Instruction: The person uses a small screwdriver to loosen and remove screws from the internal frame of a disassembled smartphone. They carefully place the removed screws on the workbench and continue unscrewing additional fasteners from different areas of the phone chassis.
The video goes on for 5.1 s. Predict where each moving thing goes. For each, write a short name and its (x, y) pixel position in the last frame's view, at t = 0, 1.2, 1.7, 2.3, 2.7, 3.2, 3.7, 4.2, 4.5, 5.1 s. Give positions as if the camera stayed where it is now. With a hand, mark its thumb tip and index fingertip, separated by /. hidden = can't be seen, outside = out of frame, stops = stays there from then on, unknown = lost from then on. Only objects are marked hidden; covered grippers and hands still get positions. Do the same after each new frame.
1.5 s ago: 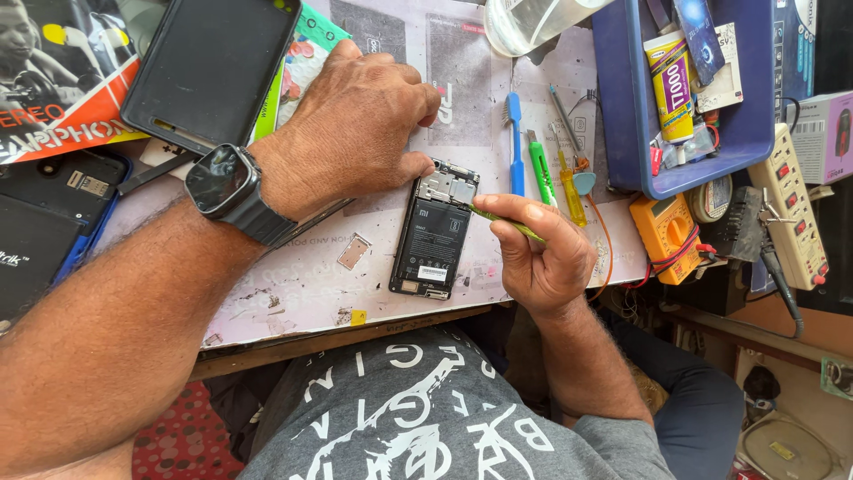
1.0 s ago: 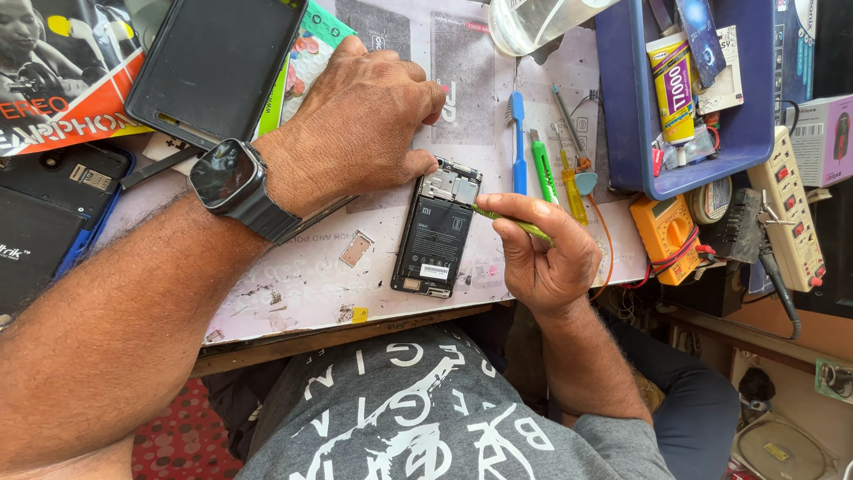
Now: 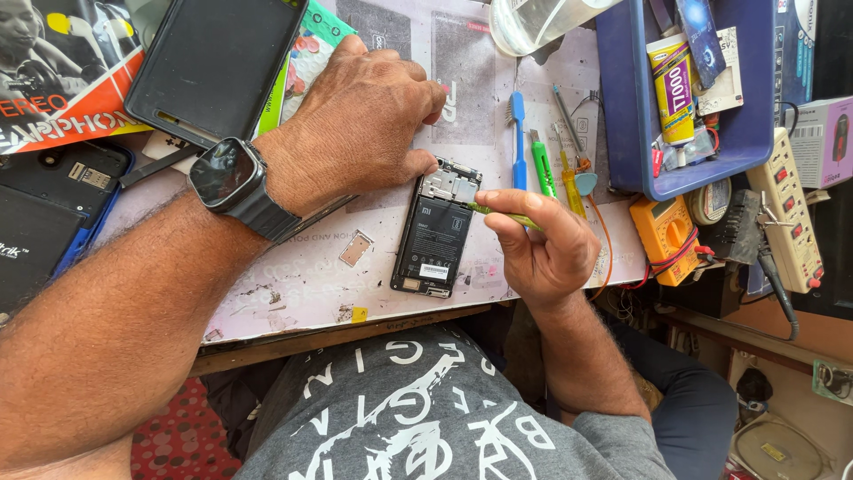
green precision screwdriver: (514, 217) (503, 204) (512, 203) (496, 173) (487, 175) (495, 169) (504, 182) (496, 188) (462, 139) (449, 125)
opened smartphone with exposed battery: (437, 229) (435, 227) (434, 226) (425, 213) (425, 213) (426, 213) (427, 213) (419, 218) (428, 208) (428, 208)
left hand: (429, 166)/(427, 121) (429, 164)/(426, 121) (426, 170)/(421, 123) (418, 145)/(417, 97) (418, 145)/(417, 97) (420, 146)/(418, 99) (421, 148)/(417, 101) (432, 131)/(422, 92) outside outside
right hand: (488, 220)/(522, 189) (498, 204)/(521, 164) (484, 209)/(519, 176) (481, 183)/(499, 150) (480, 183)/(494, 146) (482, 178)/(495, 145) (481, 186)/(499, 154) (493, 188)/(509, 151) (454, 135)/(474, 88) (440, 117)/(463, 72)

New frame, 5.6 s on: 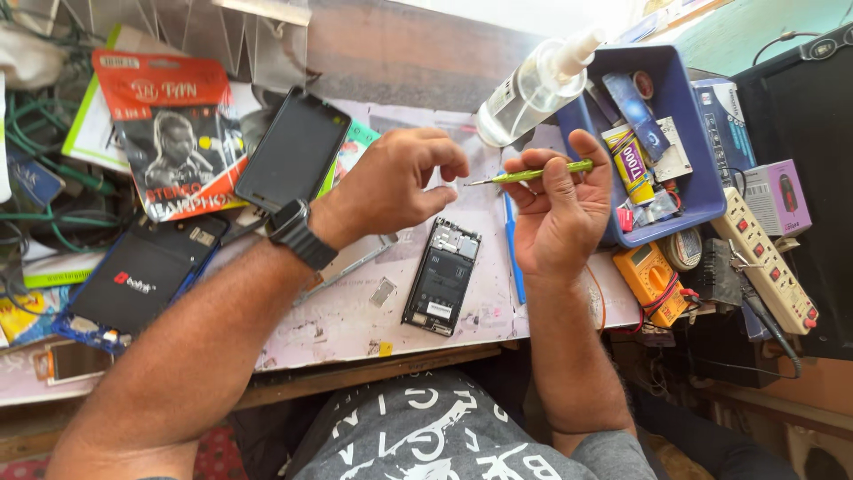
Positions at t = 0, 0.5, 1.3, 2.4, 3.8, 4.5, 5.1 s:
green precision screwdriver: (532, 175) (528, 179) (520, 175) (517, 173) (516, 180) (534, 226) (542, 272)
left hand: (448, 190)/(459, 175) (465, 201)/(459, 191) (454, 194)/(455, 184) (456, 193)/(452, 187) (449, 188)/(448, 188) (438, 214)/(441, 197) (424, 217)/(438, 203)
right hand: (561, 162)/(578, 134) (554, 168)/(569, 142) (547, 164)/(560, 136) (541, 161)/(557, 134) (531, 170)/(561, 144) (548, 223)/(577, 201) (551, 280)/(584, 252)

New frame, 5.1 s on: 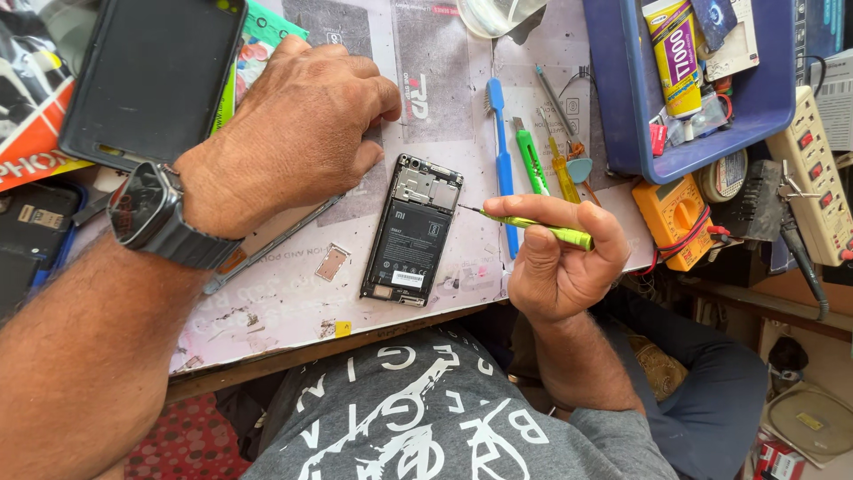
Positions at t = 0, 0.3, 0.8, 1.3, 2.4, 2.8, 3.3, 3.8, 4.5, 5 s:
green precision screwdriver: (530, 227) (528, 222) (531, 189) (519, 211) (505, 170) (496, 172) (496, 174) (494, 175) (436, 191) (428, 120)
left hand: (367, 141)/(387, 118) (369, 138)/(391, 113) (368, 135)/(389, 110) (371, 135)/(388, 111) (371, 127)/(382, 111) (372, 120)/(385, 111) (371, 121)/(386, 107) (373, 122)/(388, 109) (350, 149)/(375, 124) (318, 94)/(338, 72)
right hand: (541, 237)/(593, 202) (535, 232)/(584, 198) (532, 191)/(581, 160) (522, 220)/(566, 180) (504, 182)/(531, 144) (492, 190)/(525, 152) (491, 190)/(527, 152) (490, 189)/(524, 152) (429, 183)/(427, 141) (423, 115)/(429, 64)

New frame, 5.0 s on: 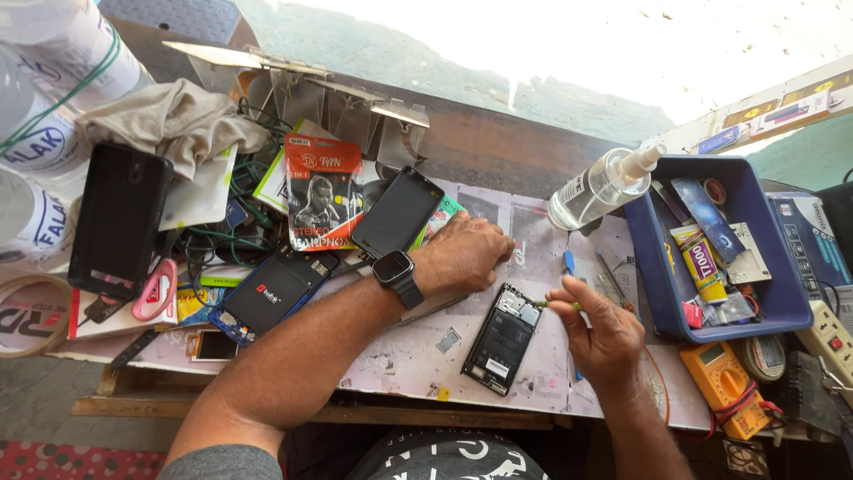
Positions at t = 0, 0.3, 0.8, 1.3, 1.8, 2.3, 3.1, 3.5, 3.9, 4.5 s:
green precision screwdriver: (560, 304) (567, 308) (581, 311) (579, 317) (580, 313) (583, 308) (575, 313) (578, 315) (578, 324) (562, 333)
opened smartphone with exposed battery: (503, 339) (503, 339) (503, 339) (522, 348) (521, 346) (520, 345) (517, 347) stops
left hand: (486, 275)/(500, 266) (502, 273)/(516, 268) (509, 286)/(518, 273) (518, 320)/(520, 274) (519, 318)/(521, 272) (520, 318)/(521, 272) (519, 318)/(524, 271) (520, 319)/(522, 274) (520, 318)/(523, 271) (534, 264)/(516, 255)
right hand: (555, 301)/(567, 277) (565, 299)/(578, 274) (582, 311)/(585, 283) (569, 311)/(585, 286) (576, 312)/(590, 285) (582, 305)/(596, 282) (563, 309)/(580, 289) (562, 312)/(580, 291) (562, 321)/(579, 306) (553, 328)/(558, 316)

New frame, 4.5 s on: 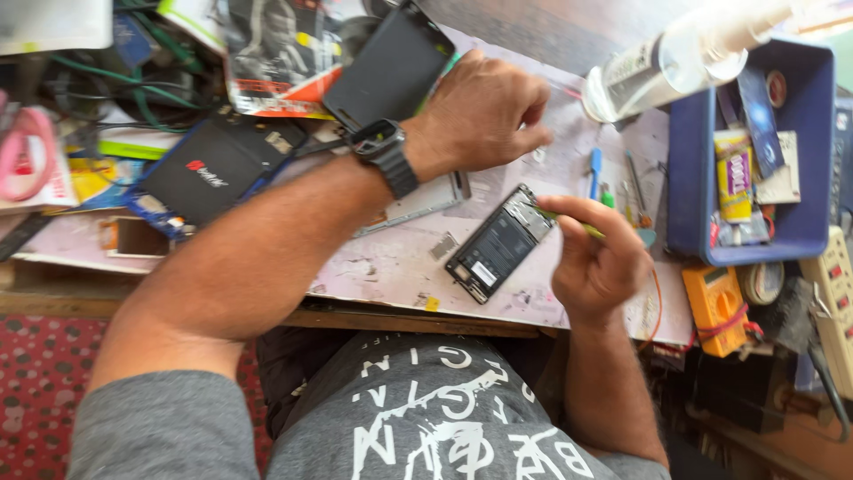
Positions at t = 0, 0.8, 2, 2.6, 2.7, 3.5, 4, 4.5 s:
green precision screwdriver: (576, 224) (421, 190) (643, 210) stops
left hand: (545, 139)/(524, 126) (570, 34)/(521, 56) (531, 217)/(539, 197) (540, 219)/(544, 203) (541, 218)/(545, 205) (545, 217)/(545, 205) (547, 218)/(552, 200) (556, 208)/(545, 197)
right hand: (565, 218)/(575, 203) (416, 183)/(433, 150) (669, 207)/(706, 181) (662, 200)/(693, 175) (662, 198)/(690, 174) (666, 198)/(696, 173) (671, 194)/(707, 165) (666, 200)/(700, 176)

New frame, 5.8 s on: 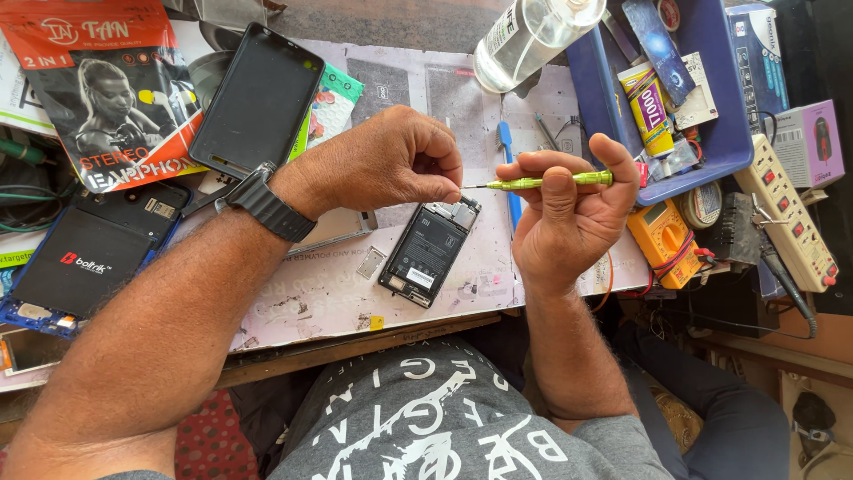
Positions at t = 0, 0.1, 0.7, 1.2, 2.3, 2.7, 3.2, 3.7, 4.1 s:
green precision screwdriver: (541, 183) (538, 182) (534, 183) (531, 183) (526, 186) (527, 186) (487, 221) (482, 199) (477, 208)
left hand: (460, 201)/(453, 191) (461, 200)/(453, 191) (456, 199)/(450, 191) (455, 200)/(447, 191) (452, 201)/(443, 192) (435, 203)/(437, 183) (412, 194)/(416, 180) (406, 209)/(428, 176) (413, 195)/(430, 176)
right hand: (558, 174)/(593, 144) (556, 174)/(592, 141) (550, 176)/(582, 146) (545, 178)/(579, 148) (538, 173)/(572, 145) (539, 178)/(573, 150) (485, 221)/(517, 192) (482, 198)/(511, 166) (468, 211)/(496, 180)

